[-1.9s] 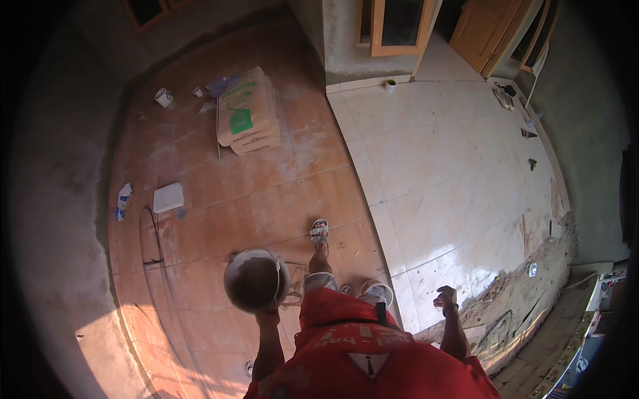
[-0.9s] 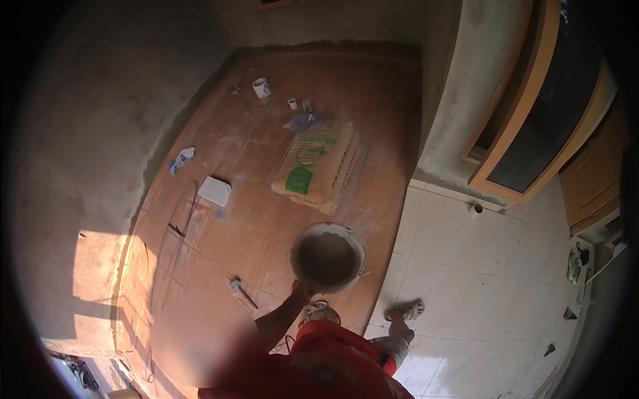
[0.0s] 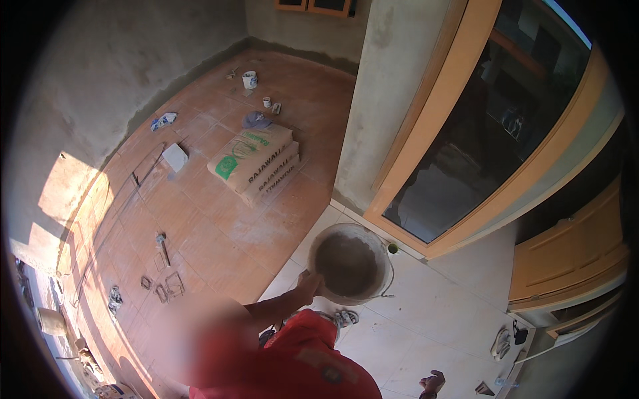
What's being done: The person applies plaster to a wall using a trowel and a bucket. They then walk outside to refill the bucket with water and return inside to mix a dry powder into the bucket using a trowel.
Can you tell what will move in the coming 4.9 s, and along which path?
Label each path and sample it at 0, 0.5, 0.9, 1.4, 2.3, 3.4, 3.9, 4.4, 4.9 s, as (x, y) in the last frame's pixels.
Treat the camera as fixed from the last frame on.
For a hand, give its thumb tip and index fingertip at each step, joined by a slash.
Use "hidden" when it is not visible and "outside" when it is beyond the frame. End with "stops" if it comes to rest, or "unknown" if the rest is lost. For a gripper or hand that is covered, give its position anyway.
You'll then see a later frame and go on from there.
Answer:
grey plaster bucket: (348, 263) (435, 307) (480, 313) (498, 292) (534, 256) (529, 183) (525, 152) (510, 132) (503, 108)
left hand: (322, 277)/(322, 273) (409, 319)/(407, 317) (462, 326)/(461, 322) (487, 297)/(485, 297) (528, 272)/(529, 266) (530, 195)/(527, 190) (528, 163)/(526, 162) (510, 137)/(509, 138) (507, 115)/(505, 113)
right hand: (433, 378)/(432, 372) outside outside (450, 392)/(446, 391) (505, 355)/(504, 355) (534, 273)/(533, 273) (543, 201)/(542, 199) (534, 186)/(531, 185) (529, 163)/(528, 163)

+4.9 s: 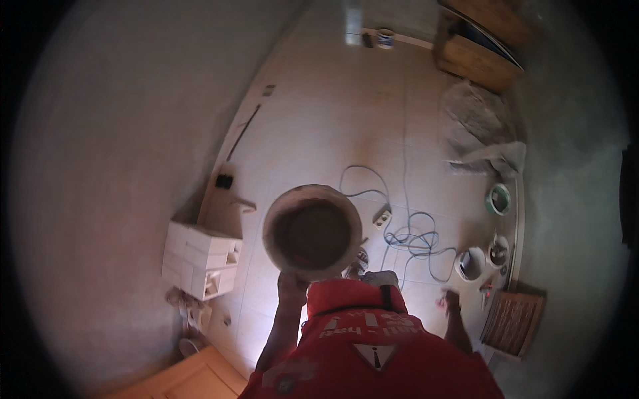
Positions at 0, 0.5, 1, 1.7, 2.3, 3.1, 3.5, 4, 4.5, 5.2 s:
grey plaster bucket: (312, 231) (325, 148) (361, 88) (415, 49) (438, 48) (461, 53) (452, 62) (448, 74) (442, 83) (440, 86)
wooden-handled metal trowel: hidden hidden hidden (474, 127) (474, 127) (474, 127) (474, 127) (474, 127) (473, 130) (492, 140)
left hand: (308, 274)/(302, 267) (306, 174)/(308, 171) (341, 99)/(343, 101) (401, 49)/(400, 51) (425, 40)/(424, 43) (452, 44)/(452, 49) (442, 55)/(443, 57) (439, 72)/(439, 73) (433, 81)/(433, 83) (430, 85)/(430, 86)
right hand: (446, 293)/(444, 291) (440, 245)/(438, 237) (424, 236)/(424, 229) (478, 144)/(478, 142) (437, 128)/(438, 129) (475, 115)/(475, 115) (443, 120)/(441, 120) (469, 133)/(471, 135) (468, 136)/(471, 141) (482, 144)/(485, 146)

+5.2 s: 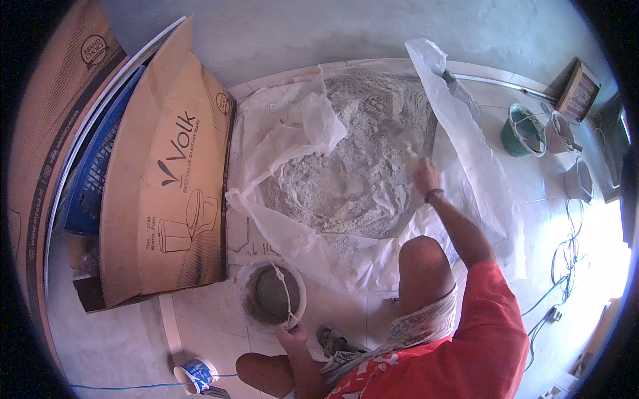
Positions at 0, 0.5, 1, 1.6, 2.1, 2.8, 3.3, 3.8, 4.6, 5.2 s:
grey plaster bucket: (272, 293) (272, 293) (267, 294) (299, 241) (321, 224) (322, 224) (323, 224) (305, 219) (287, 238) (294, 232)
wooden-handled metal trowel: (403, 143) (419, 151) (405, 151) (408, 144) (388, 152) (336, 218) (324, 215) (412, 147) (393, 161) (395, 162)
left hand: (286, 323)/(286, 321) (283, 332)/(282, 329) (273, 339)/(267, 332) (281, 285)/(278, 276) (309, 257)/(304, 252) (313, 257)/(308, 249) (311, 257)/(307, 249) (294, 261)/(290, 251) (274, 280)/(270, 269) (285, 272)/(281, 264)
right hand: (419, 171)/(422, 163) (427, 169)/(432, 164) (409, 161)/(415, 159) (420, 163)/(424, 161) (420, 171)/(420, 169) (380, 211)/(366, 201) (377, 209)/(359, 203) (427, 167)/(431, 155) (397, 167)/(403, 163) (410, 176)/(412, 173)

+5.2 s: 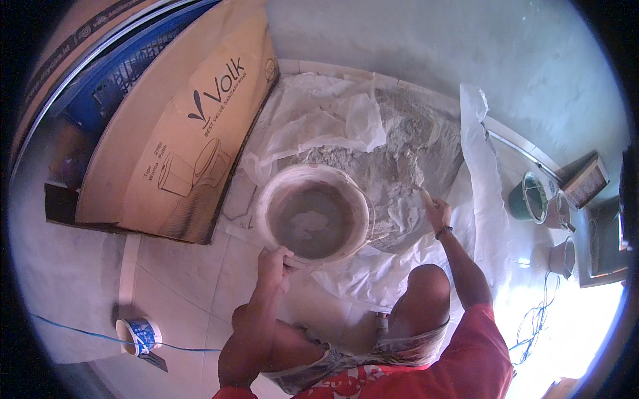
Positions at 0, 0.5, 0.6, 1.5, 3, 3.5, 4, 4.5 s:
grey plaster bucket: (312, 215) (333, 215) (333, 217) (338, 227) (307, 227) (317, 225) (328, 226) (334, 227)
wooden-handled metal trowel: (418, 184) (420, 173) (410, 173) (354, 221) (405, 190) (411, 183) (407, 177) (344, 231)
left hand: (289, 254)/(285, 245) (313, 243)/(307, 235) (313, 248)/(308, 235) (317, 255)/(312, 244) (283, 268)/(281, 259) (300, 263)/(295, 254) (310, 259)/(305, 250) (318, 259)/(312, 248)
right hand: (426, 201)/(428, 200) (447, 205)/(446, 196) (445, 207)/(444, 196) (408, 230)/(387, 225) (410, 205)/(415, 198) (424, 201)/(426, 195) (442, 200)/(440, 192) (385, 235)/(373, 223)

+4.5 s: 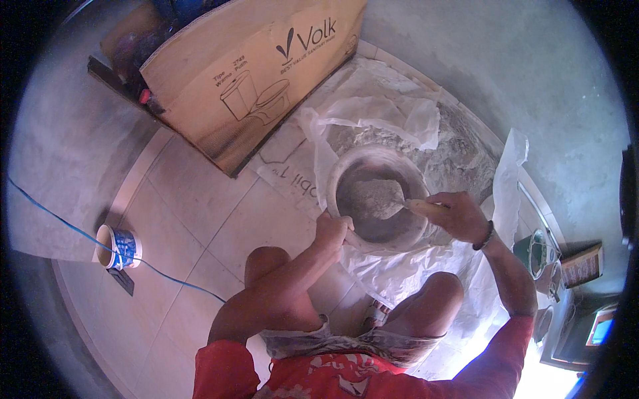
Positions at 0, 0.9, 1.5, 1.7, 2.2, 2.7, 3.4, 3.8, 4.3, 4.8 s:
grey plaster bucket: (377, 199) (370, 196) (348, 190) (343, 193) (352, 197) (345, 195) (375, 195) (383, 200) (386, 204) (387, 205)
wooden-handled metal trowel: (395, 202) (450, 170) (463, 209) (455, 207) (436, 180) (433, 186) (463, 185) (447, 190) (410, 213) (423, 202)
left hand: (352, 224)/(347, 213) (342, 223)/(338, 214) (311, 222)/(309, 210) (307, 226)/(302, 213) (314, 232)/(311, 227) (319, 232)/(319, 226) (348, 222)/(343, 212) (360, 223)/(354, 211) (363, 228)/(357, 218) (361, 229)/(357, 217)
right hand: (430, 218)/(423, 204) (469, 206)/(469, 195) (459, 225)/(465, 221) (452, 219)/(457, 216) (431, 188)/(435, 188) (442, 201)/(444, 201) (477, 219)/(478, 213) (483, 222)/(481, 212) (457, 218)/(448, 218) (469, 213)/(461, 211)

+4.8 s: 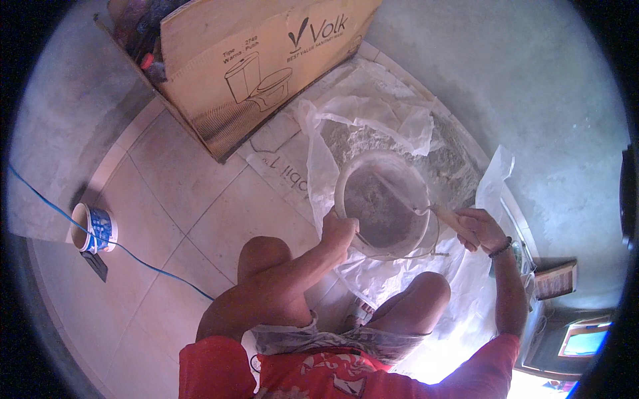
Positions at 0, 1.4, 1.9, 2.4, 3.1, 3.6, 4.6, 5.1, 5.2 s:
grey plaster bucket: (381, 204) (360, 188) (325, 176) (342, 182) (359, 193) (364, 194) (373, 201) stops
wooden-handled metal trowel: (417, 204) (447, 212) (417, 240) (418, 225) (440, 201) (436, 211) (399, 210) (405, 194) (434, 188)
left hand: (354, 226)/(351, 214) (326, 213)/(324, 204) (294, 205)/(291, 197) (305, 210)/(303, 204) (328, 215)/(325, 205) (329, 218)/(324, 206) (343, 221)/(340, 210) (340, 220)/(337, 210) (339, 218)/(335, 209)
right hand: (462, 218)/(452, 216) (450, 239)/(456, 232) (415, 258)/(422, 252) (421, 246)/(422, 242) (451, 234)/(453, 227) (436, 227)/(440, 223) (437, 232)/(433, 217) (447, 233)/(448, 217) (456, 228)/(459, 213)

